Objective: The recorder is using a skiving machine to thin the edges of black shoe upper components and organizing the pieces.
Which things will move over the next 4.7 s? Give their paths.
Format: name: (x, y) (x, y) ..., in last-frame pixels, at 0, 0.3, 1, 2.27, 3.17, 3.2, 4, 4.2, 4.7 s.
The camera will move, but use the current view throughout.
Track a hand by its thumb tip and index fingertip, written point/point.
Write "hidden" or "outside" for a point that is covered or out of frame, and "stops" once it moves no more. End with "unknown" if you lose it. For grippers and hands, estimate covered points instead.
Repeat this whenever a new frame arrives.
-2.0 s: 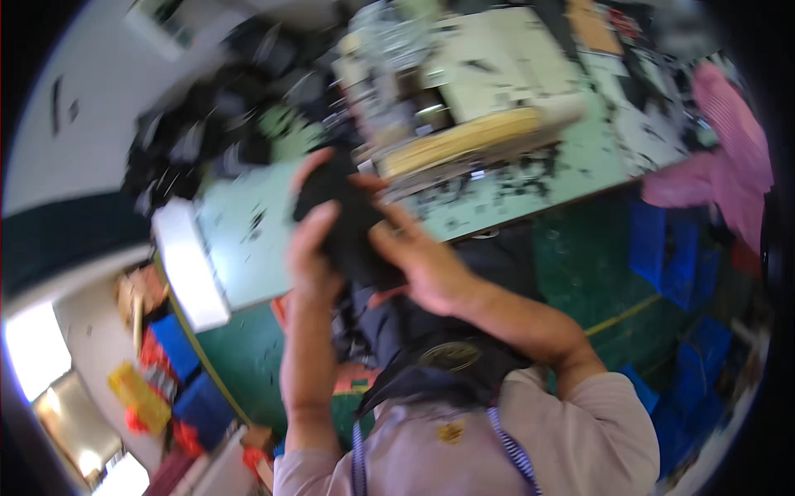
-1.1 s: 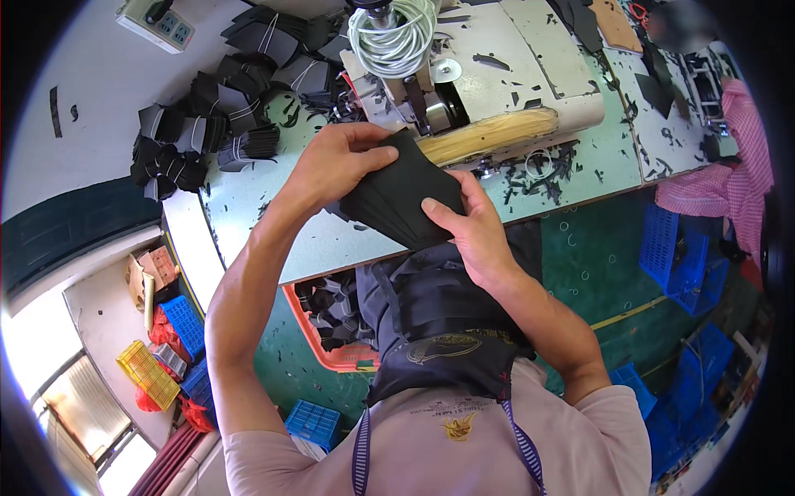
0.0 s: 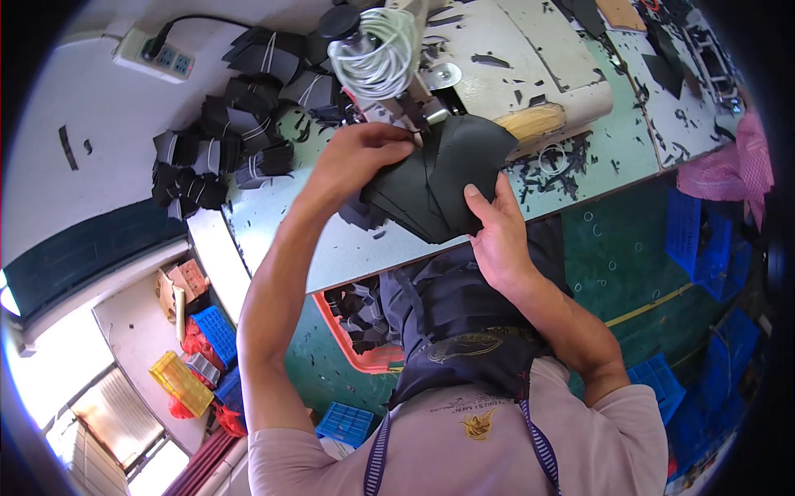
stack of black shoe upper pieces: (441, 177) (440, 178) (433, 185) (452, 179) (428, 293) (434, 305) (416, 192) (416, 187) (444, 173)
left hand: (406, 150)/(403, 136) (404, 149)/(402, 142) (398, 153)/(392, 150) (411, 150)/(400, 146) (436, 277)/(434, 233) (431, 301)/(433, 261) (397, 161)/(390, 158) (399, 157)/(392, 162) (413, 150)/(406, 146)
right hand: (469, 187)/(469, 158) (471, 189)/(472, 161) (470, 194)/(468, 164) (483, 196)/(486, 161) (453, 267)/(458, 223) (448, 284)/(446, 241) (457, 179)/(451, 171) (470, 168)/(460, 162) (491, 170)/(493, 152)

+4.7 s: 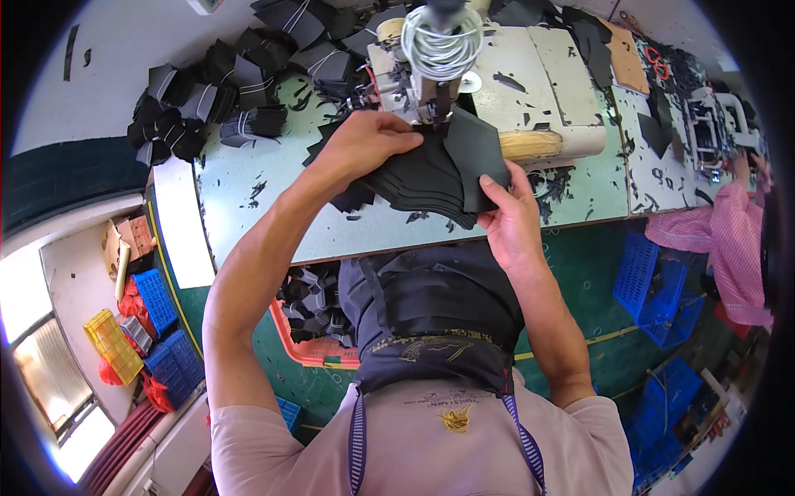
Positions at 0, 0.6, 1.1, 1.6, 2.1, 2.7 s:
stack of black shoe upper pieces: (437, 170) (440, 170) (441, 164) (452, 158) (455, 157) (475, 155)
left hand: (414, 141)/(405, 137) (401, 151)/(398, 145) (401, 147)/(394, 137) (415, 146)/(408, 137) (409, 144)/(402, 138) (420, 138)/(415, 126)
right hand: (484, 177)/(487, 162) (489, 181)/(499, 163) (491, 177)/(498, 160) (497, 177)/(506, 161) (497, 178)/(509, 164) (512, 179)/(523, 168)

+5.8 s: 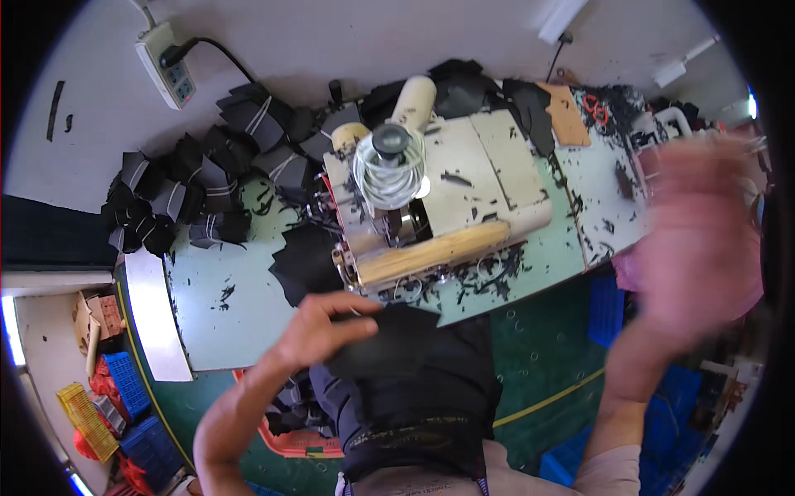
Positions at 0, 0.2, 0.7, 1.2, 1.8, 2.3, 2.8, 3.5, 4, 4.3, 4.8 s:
stack of black shoe upper pieces: (385, 341) (350, 305) (353, 292) (365, 281) (345, 287) (352, 288) (351, 286) (375, 276) (372, 276) (389, 267) (393, 264)
left hand: (373, 334)/(378, 312) (350, 272)/(351, 267) (353, 256)/(351, 258) (362, 246)/(361, 245) (333, 257)/(332, 255) (348, 267)/(348, 259) (351, 260)/(348, 256) (364, 260)/(358, 253) (354, 266)/(353, 262) (368, 244)/(362, 235) (368, 246)/(366, 236)

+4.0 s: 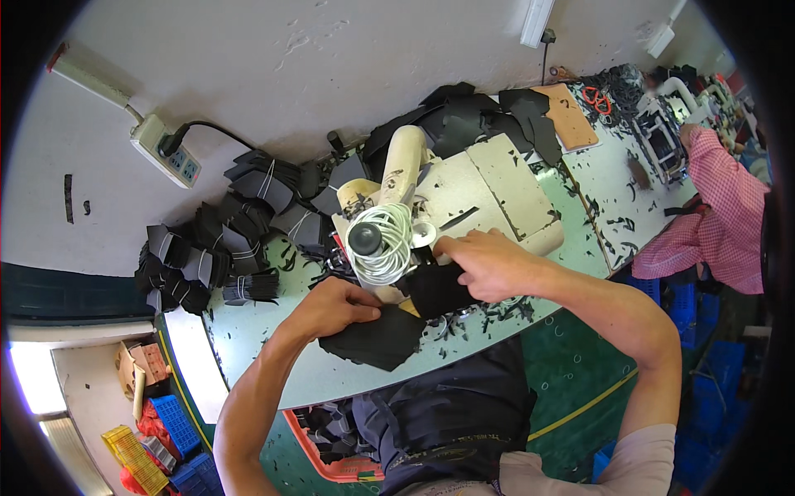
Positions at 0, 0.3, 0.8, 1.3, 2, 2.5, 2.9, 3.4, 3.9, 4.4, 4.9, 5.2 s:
stack of black shoe upper pieces: (397, 320) (412, 309) (416, 307) (424, 303) (451, 310) (467, 260) (589, 237) (569, 258) stops
stack of black shoe upper pieces: (312, 329) (312, 329) (312, 329) (312, 329) (312, 329) (312, 329) (356, 323) (331, 335) (260, 362) (216, 373) (277, 411) (356, 414)
left hand: (379, 314)/(379, 309) (390, 291)/(385, 281) (390, 294)/(388, 283) (392, 293)/(386, 277) (384, 303)/(376, 301) (315, 329)/(314, 342) (335, 311)/(305, 315) (331, 333)/(302, 317) (322, 363)/(305, 337) (306, 339)/(311, 334) (295, 372)/(307, 313) (336, 356)/(337, 312)
right hand: (474, 279)/(447, 268) (473, 281)/(443, 276) (471, 280)/(437, 271) (474, 285)/(444, 272) (496, 287)/(460, 283) (504, 275)/(469, 244) (590, 248)/(594, 221) (553, 289)/(562, 273) (357, 362)/(343, 321) (336, 349)/(336, 313) (374, 369)/(363, 340) (387, 371)/(372, 349)

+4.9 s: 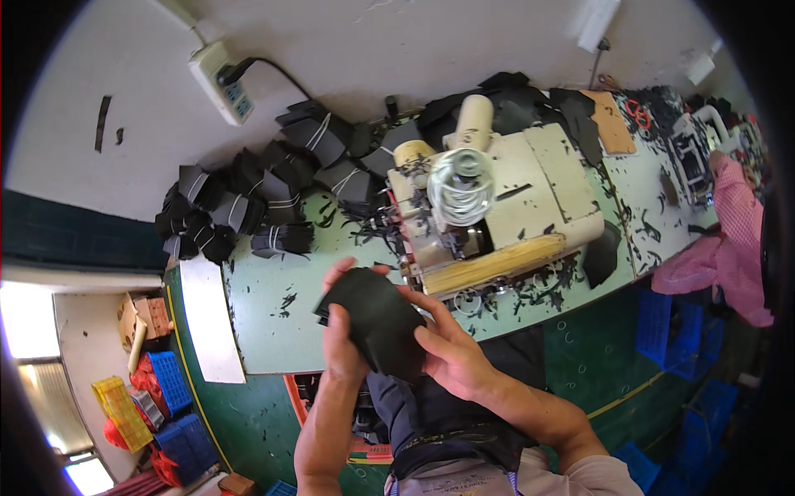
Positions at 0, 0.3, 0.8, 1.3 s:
stack of black shoe upper pieces: (376, 322) (435, 315) (453, 306) (469, 284)
left hand: (341, 317)/(355, 261) (391, 303)/(389, 263) (421, 284)/(416, 272) (432, 268)/(429, 265)
right hand: (419, 328)/(406, 299) (434, 330)/(416, 308) (451, 322)/(444, 308) (479, 303)/(470, 287)

